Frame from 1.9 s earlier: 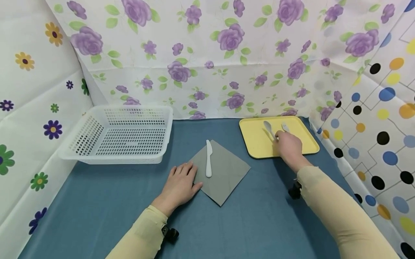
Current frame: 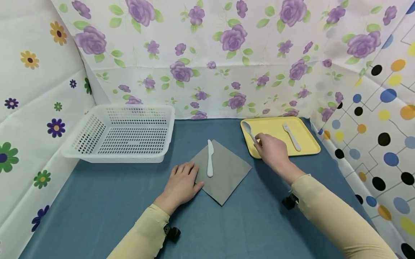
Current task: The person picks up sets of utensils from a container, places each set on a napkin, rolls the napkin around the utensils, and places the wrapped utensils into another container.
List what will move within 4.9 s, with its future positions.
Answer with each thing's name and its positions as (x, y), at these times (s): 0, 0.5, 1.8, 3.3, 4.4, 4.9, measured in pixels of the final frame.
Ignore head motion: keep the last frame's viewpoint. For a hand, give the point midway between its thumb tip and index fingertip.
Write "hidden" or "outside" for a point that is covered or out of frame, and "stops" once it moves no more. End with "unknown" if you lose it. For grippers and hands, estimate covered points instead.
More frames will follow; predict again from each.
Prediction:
white plastic spoon: (252, 137) (245, 140) (228, 150) (219, 157) stops
right hand: (251, 142) (243, 144) (226, 151) (217, 156) (215, 160) (214, 161)

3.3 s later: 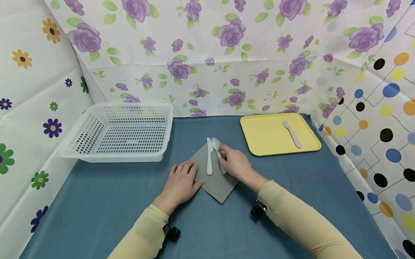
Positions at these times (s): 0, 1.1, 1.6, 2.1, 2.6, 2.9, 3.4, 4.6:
right hand: (216, 154) (214, 159) (214, 159) (214, 158) (219, 155) (223, 153) (228, 149) unknown

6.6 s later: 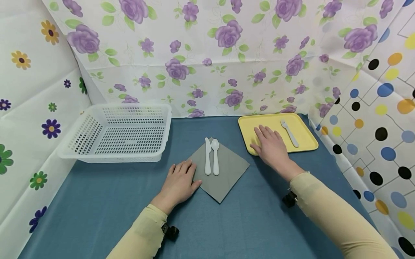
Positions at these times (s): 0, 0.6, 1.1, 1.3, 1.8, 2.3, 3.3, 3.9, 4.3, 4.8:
right hand: (250, 136) (256, 135) (260, 134) (262, 134) (266, 134) (269, 134) (277, 135) (281, 137) (283, 139) (284, 144)

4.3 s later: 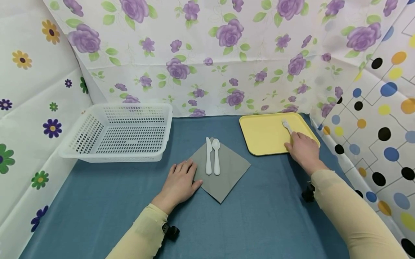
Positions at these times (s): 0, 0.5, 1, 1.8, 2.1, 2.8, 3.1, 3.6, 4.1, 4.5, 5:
white plastic fork: (289, 129) (290, 131) (288, 131) (284, 132) (282, 132) (282, 133) (280, 132) (275, 129) (270, 129) (266, 128) (262, 129)
right hand: (285, 138) (285, 144) (287, 142) (284, 138) (282, 138) (281, 137) (280, 136) (276, 136) (271, 135) (268, 135) (262, 136)

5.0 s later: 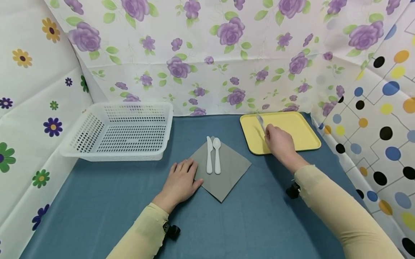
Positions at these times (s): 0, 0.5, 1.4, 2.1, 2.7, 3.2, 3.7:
white plastic fork: (264, 129) (257, 131) (245, 138) (238, 146) (229, 150) (227, 153) (225, 154)
right hand: (263, 135) (257, 138) (245, 146) (237, 151) (228, 155) (225, 156) (223, 157)

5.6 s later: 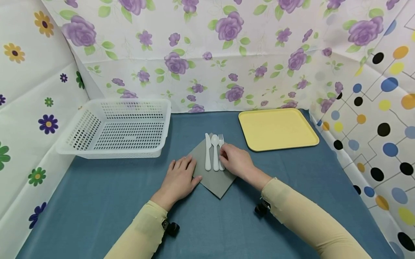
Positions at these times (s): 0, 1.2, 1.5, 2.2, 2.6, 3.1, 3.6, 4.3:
right hand: (218, 156) (223, 164) (224, 168) (225, 180) (225, 180) (225, 181) (224, 178) (225, 172)

